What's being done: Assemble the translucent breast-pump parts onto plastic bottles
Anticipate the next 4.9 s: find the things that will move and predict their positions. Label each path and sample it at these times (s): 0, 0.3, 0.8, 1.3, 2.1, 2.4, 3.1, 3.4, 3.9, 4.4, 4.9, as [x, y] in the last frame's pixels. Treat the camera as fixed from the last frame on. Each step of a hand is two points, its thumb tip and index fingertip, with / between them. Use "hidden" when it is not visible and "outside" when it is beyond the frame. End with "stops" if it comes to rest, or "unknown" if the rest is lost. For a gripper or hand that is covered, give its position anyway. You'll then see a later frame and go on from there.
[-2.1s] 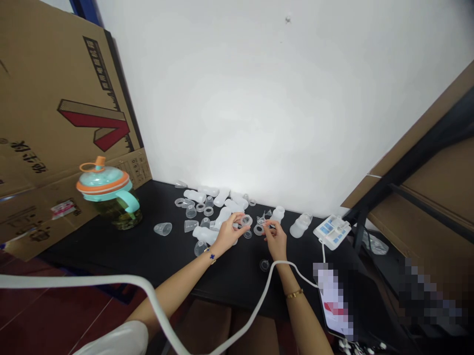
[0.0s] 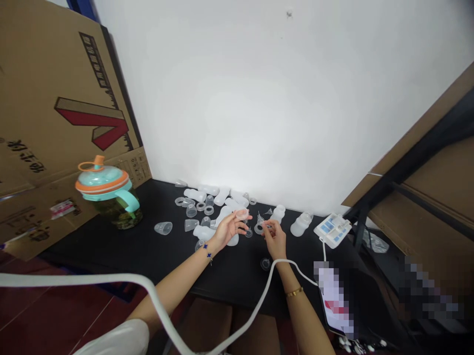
translucent screw collar ring: [242, 214] [242, 214] [244, 214] [246, 217] [248, 218] [250, 223] [252, 227] [251, 229] [252, 230] stops
clear silicone nipple: [266, 226] [265, 226] [257, 227] [254, 226] [252, 229] [252, 228] [253, 230] [251, 231] [253, 231] stops
left hand: [237, 210]/[248, 211] [237, 210]/[247, 211] [243, 215]/[248, 212] [249, 222]/[248, 213] [249, 223]/[249, 214] [252, 228]/[251, 217] [252, 226]/[252, 220] [251, 224]/[250, 224] [253, 227]/[253, 227] stops
right hand: [263, 224]/[264, 224] [263, 225]/[264, 225] [261, 228]/[259, 227] [259, 229]/[257, 231] [256, 231]/[253, 233] [257, 230]/[255, 233] [258, 230]/[255, 232] [257, 231]/[255, 233] [252, 234]/[253, 222] stops

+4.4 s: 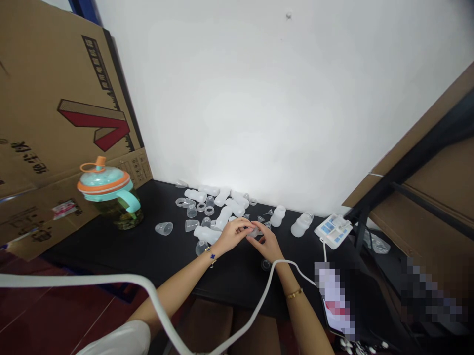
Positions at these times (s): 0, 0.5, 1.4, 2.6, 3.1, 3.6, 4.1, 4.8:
left hand: [253, 229]/[256, 229] [253, 229]/[254, 228] [252, 227]/[252, 227] [249, 223]/[250, 223] [249, 223]/[250, 220] [253, 232]/[253, 223] [252, 231]/[250, 234] [249, 230]/[250, 230]
right hand: [249, 237]/[251, 222] [249, 236]/[251, 223] [249, 236]/[251, 223] [253, 234]/[251, 224] [256, 230]/[254, 228] [260, 226]/[260, 225] [256, 229]/[257, 227] [252, 232]/[251, 227]

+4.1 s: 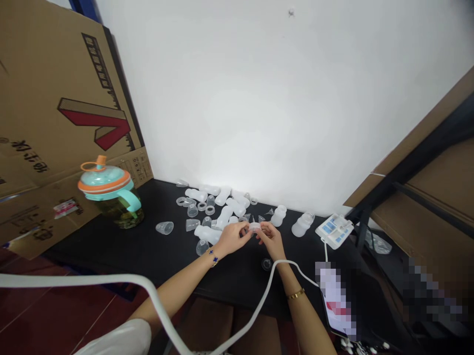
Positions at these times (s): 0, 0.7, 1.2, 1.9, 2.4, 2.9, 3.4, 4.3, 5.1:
left hand: [253, 231]/[251, 234] [250, 229]/[251, 230] [249, 231]/[247, 233] [248, 231]/[245, 235] [247, 231]/[245, 235] [250, 231]/[249, 231] [248, 233]/[242, 239] [248, 233]/[243, 238] [251, 232]/[249, 235]
right hand: [257, 229]/[257, 227] [253, 232]/[252, 226] [252, 232]/[249, 230] [252, 233]/[249, 231] [252, 233]/[249, 232] [254, 231]/[251, 231] [252, 233]/[249, 234] [252, 232]/[251, 236] [254, 230]/[253, 236]

